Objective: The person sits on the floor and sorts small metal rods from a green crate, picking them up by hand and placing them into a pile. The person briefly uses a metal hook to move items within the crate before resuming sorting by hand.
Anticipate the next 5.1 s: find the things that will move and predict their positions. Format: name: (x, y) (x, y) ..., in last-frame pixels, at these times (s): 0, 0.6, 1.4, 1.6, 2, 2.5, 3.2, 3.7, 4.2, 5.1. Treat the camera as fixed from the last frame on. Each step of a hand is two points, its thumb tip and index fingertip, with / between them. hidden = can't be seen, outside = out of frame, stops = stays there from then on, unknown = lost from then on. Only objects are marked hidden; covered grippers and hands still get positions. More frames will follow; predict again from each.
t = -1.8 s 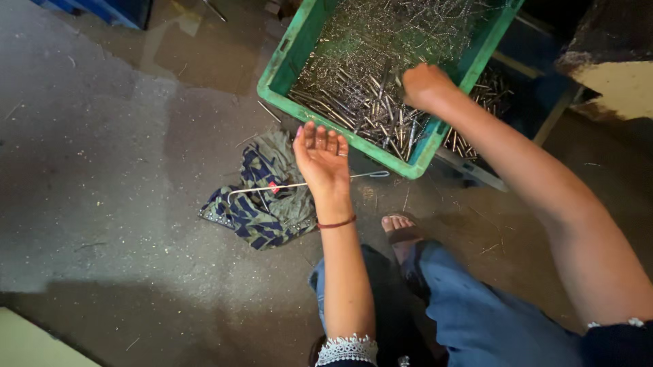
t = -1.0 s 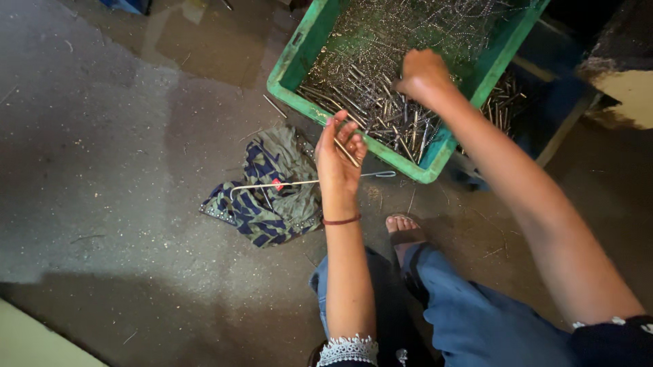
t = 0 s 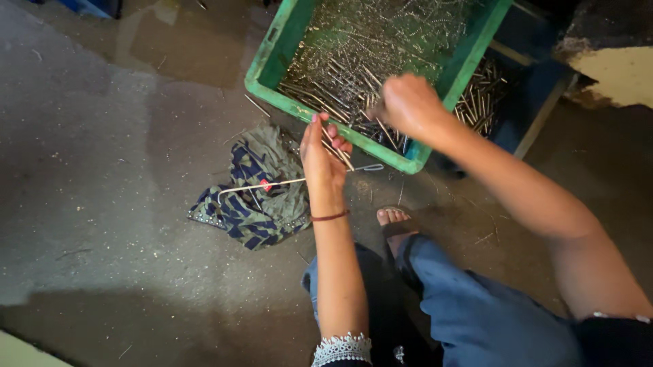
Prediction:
bundle of metal rods: (338, 150) (335, 144) (330, 136) (331, 134) (331, 129) (322, 130) (323, 134) (315, 140) (316, 141) (333, 133)
left hand: (311, 114)/(326, 114) (319, 114)/(326, 109) (322, 110)/(331, 102) (330, 114)/(330, 103) (330, 115)/(328, 98) (318, 117)/(313, 99) (311, 117)/(316, 103) (306, 118)/(309, 116) (306, 119)/(309, 120) (315, 120)/(325, 105)
right hand: (367, 120)/(386, 114) (346, 99)/(359, 95) (356, 113)/(366, 103) (376, 106)/(402, 101) (354, 91)/(360, 84) (377, 114)/(378, 100) (360, 107)/(363, 94) (395, 122)/(390, 106) (392, 77)/(373, 74) (376, 92)/(386, 81)

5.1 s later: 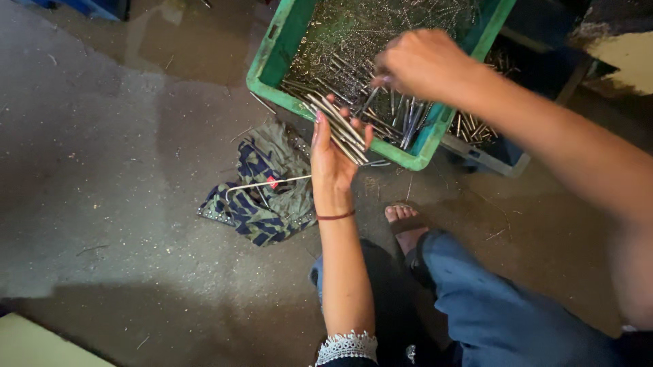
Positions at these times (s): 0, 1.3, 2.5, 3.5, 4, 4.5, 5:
bundle of metal rods: (338, 129) (333, 137) (326, 132) (309, 144) (315, 138) (309, 144) (306, 145)
left hand: (319, 117)/(329, 101) (320, 121)/(325, 114) (314, 120)/(319, 115) (300, 124)/(302, 120) (309, 123)/(310, 112) (311, 128)/(302, 119) (306, 128)/(298, 120)
right hand: (381, 87)/(392, 75) (390, 92)/(403, 83) (389, 75)/(394, 75) (373, 115)/(375, 98) (364, 123)/(376, 110) (388, 138)/(401, 122) (391, 132)/(387, 122)

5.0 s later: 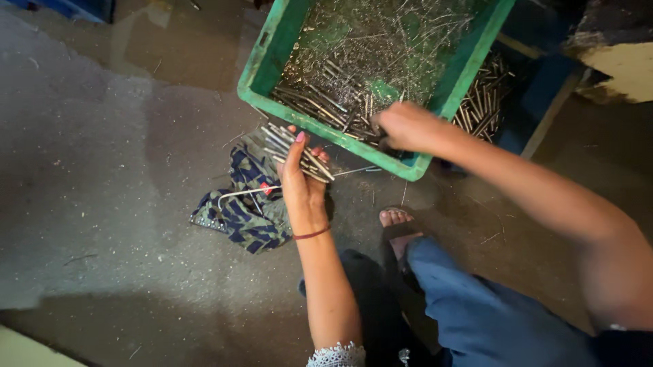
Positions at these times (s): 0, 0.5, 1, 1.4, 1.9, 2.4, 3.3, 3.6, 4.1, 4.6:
bundle of metal rods: (299, 153) (316, 149) (310, 152) (306, 155) (319, 149) (307, 151) stops
left hand: (299, 136)/(291, 127) (311, 138)/(310, 121) (312, 136)/(308, 123) (307, 138)/(302, 127) (307, 132)/(315, 119) (297, 137)/(302, 123) (299, 136)/(304, 127) (295, 137)/(306, 132) (288, 135)/(314, 128) (287, 139)/(306, 128)
right hand: (385, 137)/(381, 127) (354, 117)/(360, 98) (367, 135)/(380, 122) (376, 121)/(385, 118) (346, 137)/(353, 106) (376, 120)/(395, 115) (381, 115)/(396, 90) (399, 117)/(408, 114) (411, 141)/(395, 120) (410, 135)/(400, 116)

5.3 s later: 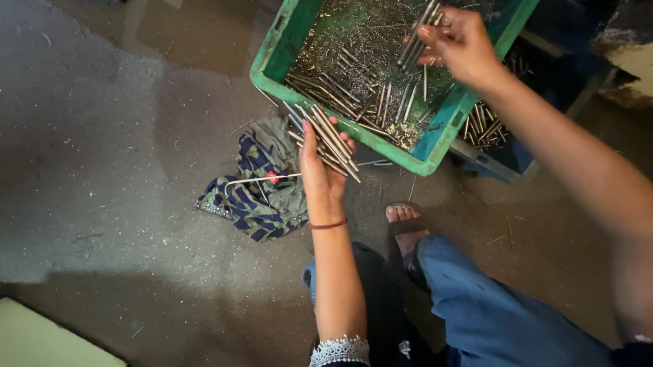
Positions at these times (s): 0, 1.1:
right hand: (418, 35)/(416, 35) (448, 77)/(434, 59)

